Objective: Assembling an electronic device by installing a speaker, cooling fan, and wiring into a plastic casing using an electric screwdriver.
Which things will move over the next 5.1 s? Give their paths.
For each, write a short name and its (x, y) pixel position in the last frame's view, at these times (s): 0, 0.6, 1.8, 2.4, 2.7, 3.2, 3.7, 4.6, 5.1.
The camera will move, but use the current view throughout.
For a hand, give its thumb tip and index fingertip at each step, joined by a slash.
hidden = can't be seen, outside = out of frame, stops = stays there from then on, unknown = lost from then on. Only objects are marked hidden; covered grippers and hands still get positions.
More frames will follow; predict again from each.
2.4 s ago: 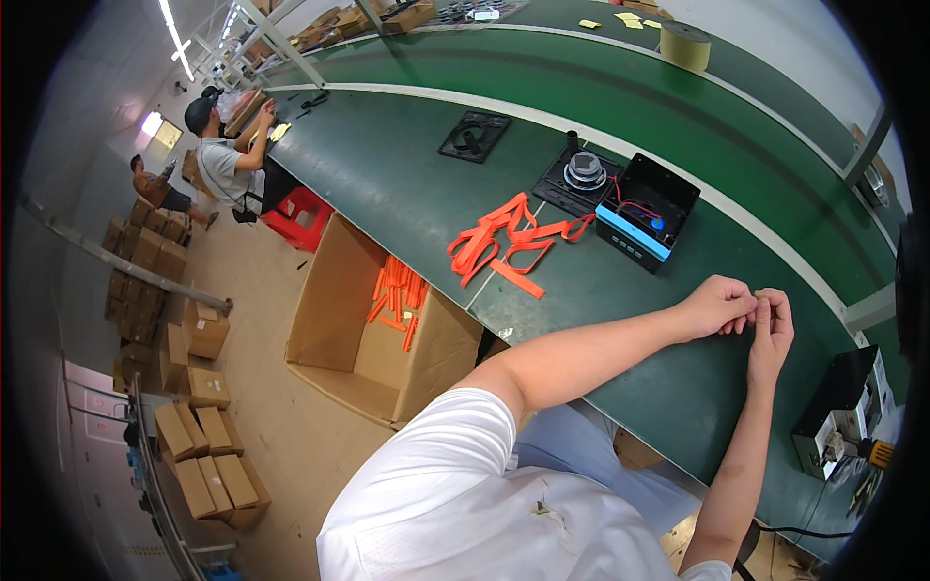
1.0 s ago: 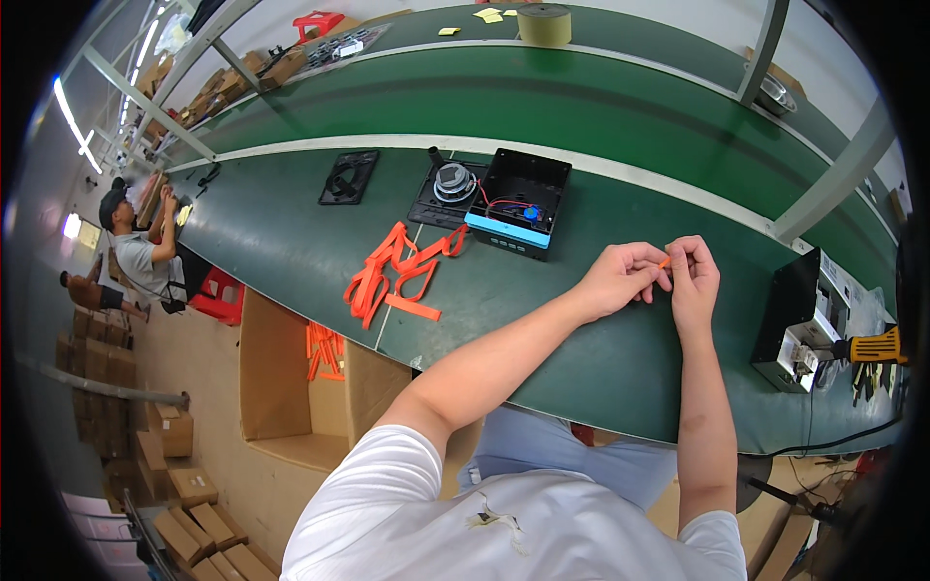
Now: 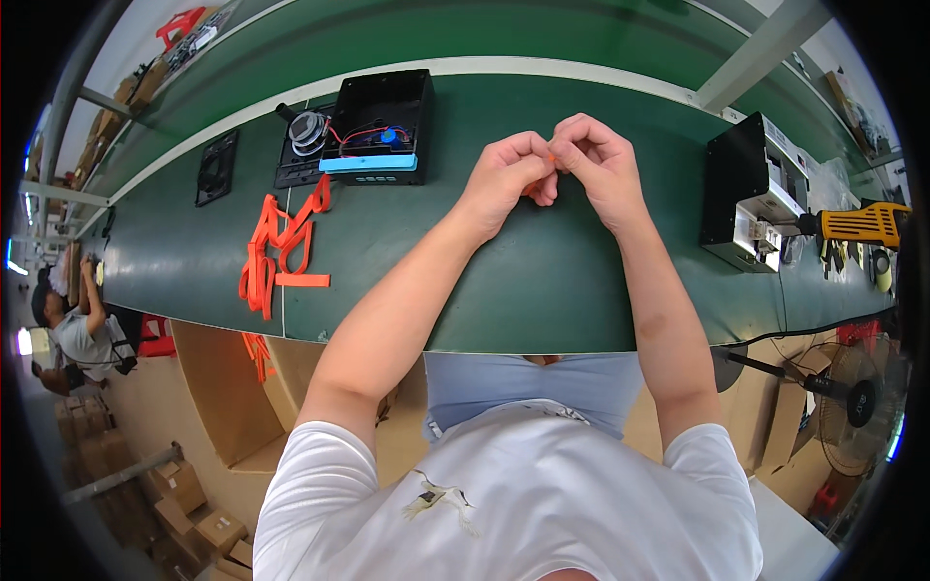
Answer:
folded orange strap: (557, 163) (547, 159) (593, 137) (600, 131) (594, 140) (598, 138) (597, 140) (570, 152) (568, 159)
flat orange strap: (302, 279) (302, 279) (302, 279) (302, 279) (302, 279) (302, 279) (300, 299) (297, 284) (297, 284)
left hand: (547, 160)/(552, 165) (543, 169)/(557, 159) (554, 179)/(570, 154) (304, 256)/(291, 217) (307, 233)/(299, 209) (280, 252)/(268, 243) (293, 261)/(275, 278) (575, 163)/(563, 172) (572, 165)/(562, 175)
right hand: (554, 141)/(557, 146) (556, 142)/(557, 144) (627, 101)/(616, 113) (632, 96)/(620, 108) (626, 101)/(616, 115) (629, 100)/(619, 115) (628, 102)/(618, 118) (573, 121)/(575, 133) (569, 123)/(573, 135)

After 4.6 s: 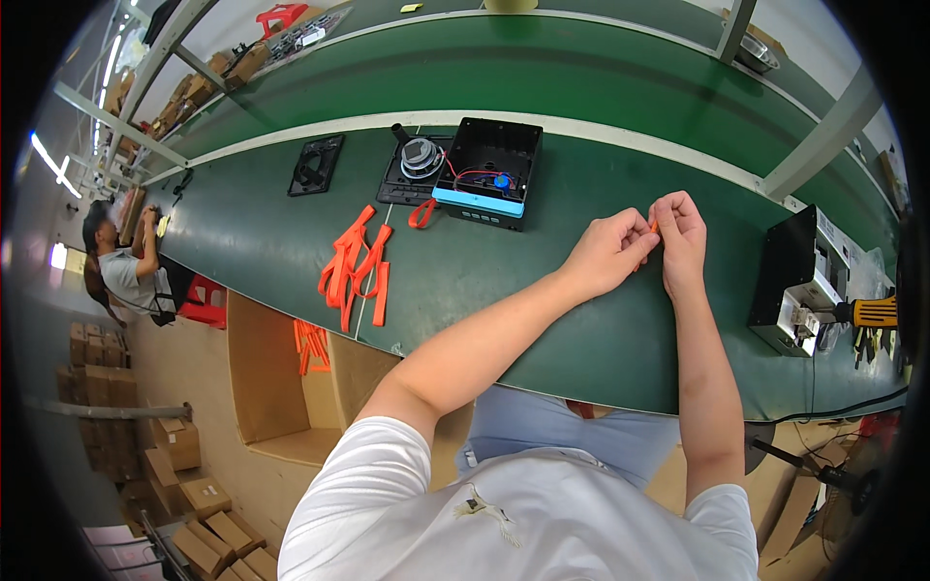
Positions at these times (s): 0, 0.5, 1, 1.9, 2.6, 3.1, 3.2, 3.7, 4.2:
folded orange strap: (652, 227) (650, 232) (650, 231) (651, 232) (655, 231) (640, 223) (637, 218) (634, 221) (645, 215)

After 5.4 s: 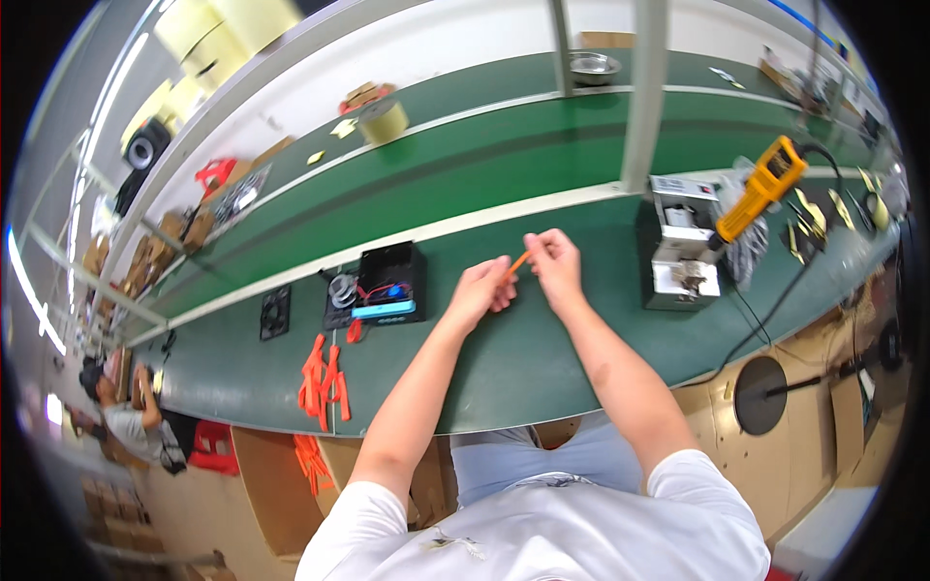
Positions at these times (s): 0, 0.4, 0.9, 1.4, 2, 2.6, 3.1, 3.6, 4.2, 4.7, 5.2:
folded orange strap: (519, 263) (524, 262) (521, 252) (522, 265) (531, 258) (537, 256) (537, 256) (556, 257) (547, 258) stops
left hand: (505, 258)/(511, 280) (517, 265)/(522, 274) (510, 258)/(522, 277) (518, 272)/(525, 279) (521, 265)/(525, 286) (525, 268)/(523, 278) (528, 271)/(526, 278) (527, 296)/(514, 303) (390, 315)/(386, 300) (389, 310)/(387, 305) (387, 309)/(390, 307)
right hand: (528, 235)/(533, 248) (525, 247)/(528, 255) (518, 255)/(518, 262) (525, 251)/(527, 257) (539, 237)/(539, 247) (549, 230)/(550, 235) (547, 230)/(548, 236) stops

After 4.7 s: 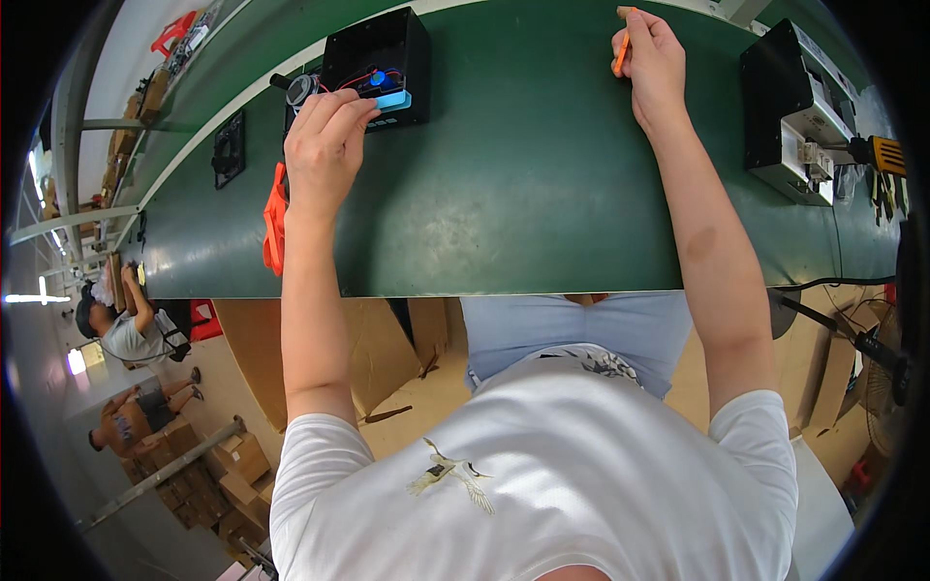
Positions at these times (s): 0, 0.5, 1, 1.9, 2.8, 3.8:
folded orange strap: (622, 54) (625, 55) (629, 55) (633, 56) (567, 60) (489, 74)
left hand: (373, 107)/(369, 100) (369, 106)/(375, 103) (252, 116)/(252, 97) (356, 103)/(352, 99) (359, 101)/(355, 104) (464, 156)/(455, 133)
right hand: (634, 10)/(622, 15) (635, 9)/(625, 16) (646, 6)/(634, 12) (644, 14)/(628, 17) (580, 42)/(580, 17) (492, 100)/(505, 69)

